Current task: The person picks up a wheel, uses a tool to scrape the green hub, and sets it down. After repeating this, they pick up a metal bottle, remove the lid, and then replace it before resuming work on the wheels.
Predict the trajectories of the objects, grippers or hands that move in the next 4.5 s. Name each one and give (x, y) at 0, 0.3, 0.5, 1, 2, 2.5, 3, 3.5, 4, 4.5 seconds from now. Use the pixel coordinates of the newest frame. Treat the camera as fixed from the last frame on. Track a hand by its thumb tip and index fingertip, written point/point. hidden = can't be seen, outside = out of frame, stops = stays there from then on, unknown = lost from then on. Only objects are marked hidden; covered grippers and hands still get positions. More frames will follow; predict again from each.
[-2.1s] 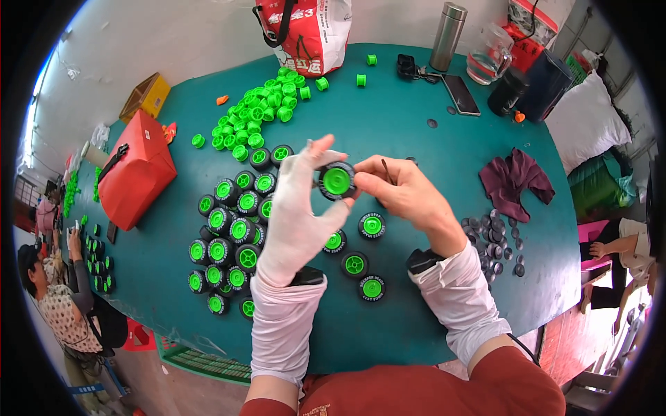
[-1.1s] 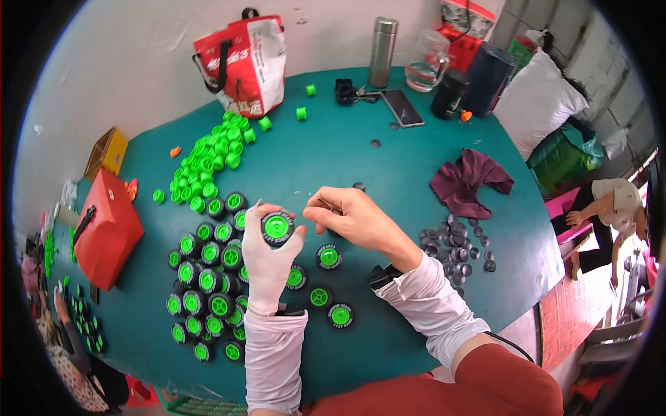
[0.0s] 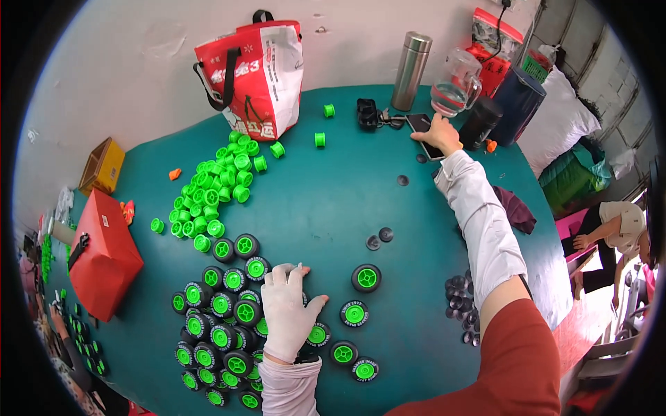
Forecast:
steel bottle: (409, 76) (409, 76) (409, 76) (409, 76) (413, 75) (400, 54) (284, 302) hidden outside outside
steel bottle lid: (417, 43) (417, 43) (417, 43) (417, 43) (421, 42) (413, 15) (229, 316) hidden hidden hidden
left hand: (321, 300)/(306, 272) (319, 297)/(306, 271) (321, 299)/(305, 272) (321, 295)/(304, 268) (330, 305)/(307, 270) (330, 303)/(306, 268) (344, 300)/(250, 265) outside/(403, 370) (367, 382)/(323, 297) (359, 375)/(306, 295)
right hand: (411, 137)/(439, 111) (412, 135)/(438, 117) (413, 137)/(440, 117) (424, 236)/(419, 235) (410, 62)/(436, 60) (396, 47)/(408, 40) (309, 351)/(287, 186) outside outside/(316, 342) outside/(271, 334)

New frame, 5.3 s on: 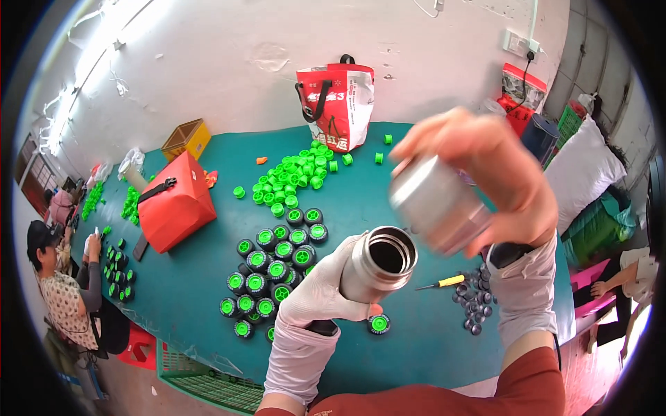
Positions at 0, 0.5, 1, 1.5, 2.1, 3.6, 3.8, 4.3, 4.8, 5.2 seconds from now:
steel bottle: (369, 270) (381, 305) (415, 267) (414, 201) (400, 208) (436, 249) (437, 226) (452, 214) (477, 192) (502, 159)
steel bottle lid: (439, 204) (527, 220) (529, 222) (520, 221) (510, 223) (523, 228) (524, 228) (520, 227) (517, 226) (512, 223)
left hand: (379, 315)/(382, 242) (387, 317)/(412, 252) (472, 292)/(487, 315) (503, 144)/(532, 85) (489, 209)/(535, 158) (425, 300)/(479, 235) (453, 277)/(515, 208) unknown
right hand: (465, 270)/(435, 145) (552, 239)/(518, 192) (556, 241)/(522, 193) (546, 236)/(513, 194) (539, 236)/(506, 197) (553, 244)/(514, 199) (553, 244)/(515, 200) (550, 241)/(513, 199) (548, 241)/(510, 199) (543, 240)/(506, 198)

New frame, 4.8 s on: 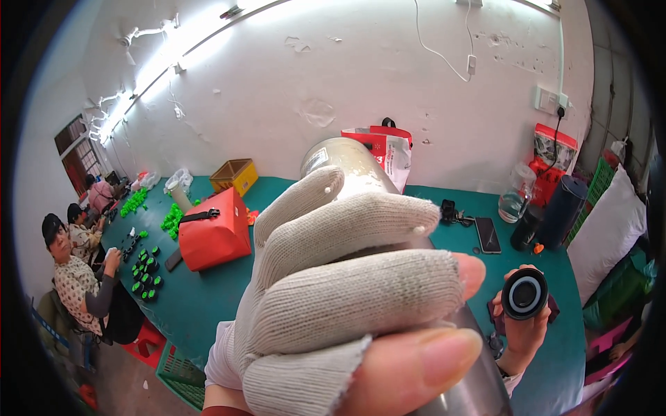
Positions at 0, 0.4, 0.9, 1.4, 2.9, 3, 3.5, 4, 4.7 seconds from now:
steel bottle: (377, 276) (362, 263) (372, 263) (386, 278) (368, 300) (370, 317) (382, 324) (375, 327) (391, 302)
steel bottle lid: (524, 293) (520, 291) (519, 292) (523, 289) (482, 287) (486, 291) (515, 299) (513, 305) (515, 309)
left hand: (400, 348)/(428, 301) (400, 365)/(430, 309) (408, 411)/(457, 336) (374, 305)/(388, 254) (395, 324)/(379, 269) (390, 330)/(384, 278) (386, 341)/(399, 287) (413, 338)/(434, 279) (410, 361)/(423, 313)
right hand: (551, 309)/(524, 266) (546, 308)/(520, 265) (545, 305)/(519, 266) (548, 300)/(523, 263) (494, 296)/(485, 261) (510, 303)/(490, 264) (539, 301)/(516, 268) (537, 320)/(512, 273) (540, 326)/(516, 276)

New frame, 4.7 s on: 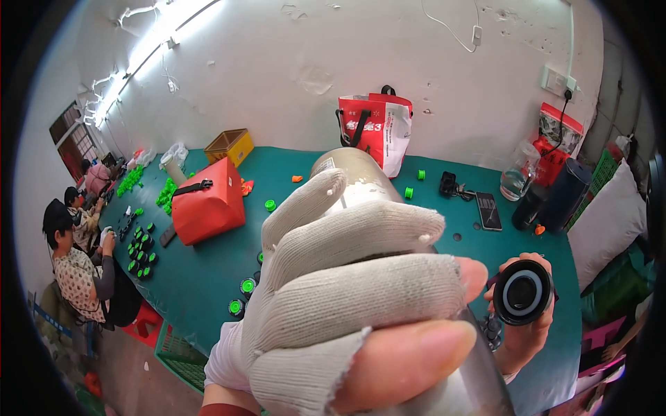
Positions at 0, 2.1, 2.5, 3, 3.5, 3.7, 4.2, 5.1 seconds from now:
steel bottle: (385, 286) (369, 288) (412, 301) (430, 297) (397, 300) (427, 292) (389, 329) (414, 308)
steel bottle lid: (522, 292) (471, 270) (429, 300) (433, 287) (438, 292) (461, 281) (393, 337) (445, 288)
left hand: (409, 368)/(433, 307) (381, 303)/(380, 261) (417, 315)/(424, 276) (451, 328)/(466, 279) (398, 335)/(398, 273) (402, 335)/(405, 284) (404, 336)/(410, 282) (414, 346)/(408, 293)
right hand: (549, 315)/(523, 255) (473, 310)/(495, 233) (431, 326)/(449, 272) (419, 328)/(451, 270) (424, 336)/(448, 256) (429, 345)/(446, 266) (459, 351)/(463, 255) (417, 359)/(430, 284)

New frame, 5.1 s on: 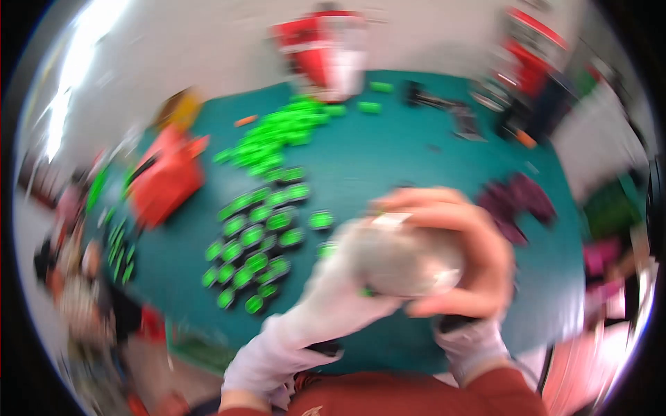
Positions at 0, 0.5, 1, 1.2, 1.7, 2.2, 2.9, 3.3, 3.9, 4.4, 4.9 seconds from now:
black toy wheel with green hub: (242, 306) (242, 306) (242, 306) (242, 306) (242, 306) (242, 306) (251, 314) (276, 310) (331, 239) (311, 239) (340, 253)
yellow-handled scraping tool: (446, 253) (446, 253) (446, 253) (446, 253) (446, 253) (444, 252) (449, 226) (405, 225) (416, 229) hidden hidden
steel bottle: (383, 260) (377, 202) (526, 133) (526, 132) (527, 139) (521, 142) stops
steel bottle lid: (408, 257) (338, 167) (541, 101) (540, 103) (547, 110) stops
left hand: (404, 293)/(385, 227) (411, 241)/(348, 142) (299, 241)/(298, 220) (284, 241)/(288, 221) (293, 240)/(294, 223) (359, 304)/(357, 274) (277, 306)/(249, 293) (300, 308)/(293, 285) (308, 219)/(341, 220) (300, 221)/(334, 227) (329, 222)/(359, 229)
right hand: (404, 321)/(406, 218) (371, 245)/(396, 167) (506, 134)/(532, 129) (513, 135)/(536, 134) (517, 137)/(531, 135) (460, 257)/(459, 238) (453, 233)/(447, 223) (401, 232)/(395, 231) (416, 232)/(410, 230) (428, 226)/(420, 227) (364, 264)/(356, 229)

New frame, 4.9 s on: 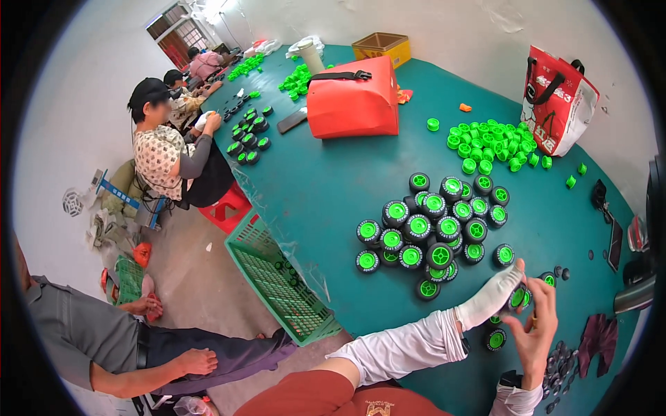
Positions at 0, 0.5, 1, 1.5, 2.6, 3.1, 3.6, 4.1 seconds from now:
black toy wheel with green hub: (504, 255) (504, 255) (504, 255) (504, 255) (513, 270) (509, 274) (504, 272) (507, 269)
black toy wheel with green hub: (517, 297) (521, 283) (520, 282) (534, 290) (558, 286) stops
yellow-handled scraping tool: hidden hidden (558, 298) hidden (583, 298) (579, 301) (582, 304) (568, 300)
left hand: (521, 264)/(527, 284) (512, 249)/(526, 269) (502, 241)/(522, 272) (517, 256)/(521, 269) (512, 244)/(529, 258) (507, 240)/(519, 266) (503, 239)/(517, 265) (496, 232)/(518, 257)
right hand: (513, 316)/(534, 284) (545, 290)/(555, 278) (542, 289)/(550, 282) (520, 301)/(541, 275) (572, 284)/(580, 277) (568, 288)/(573, 282) (570, 291)/(576, 285) (558, 299)/(568, 299)

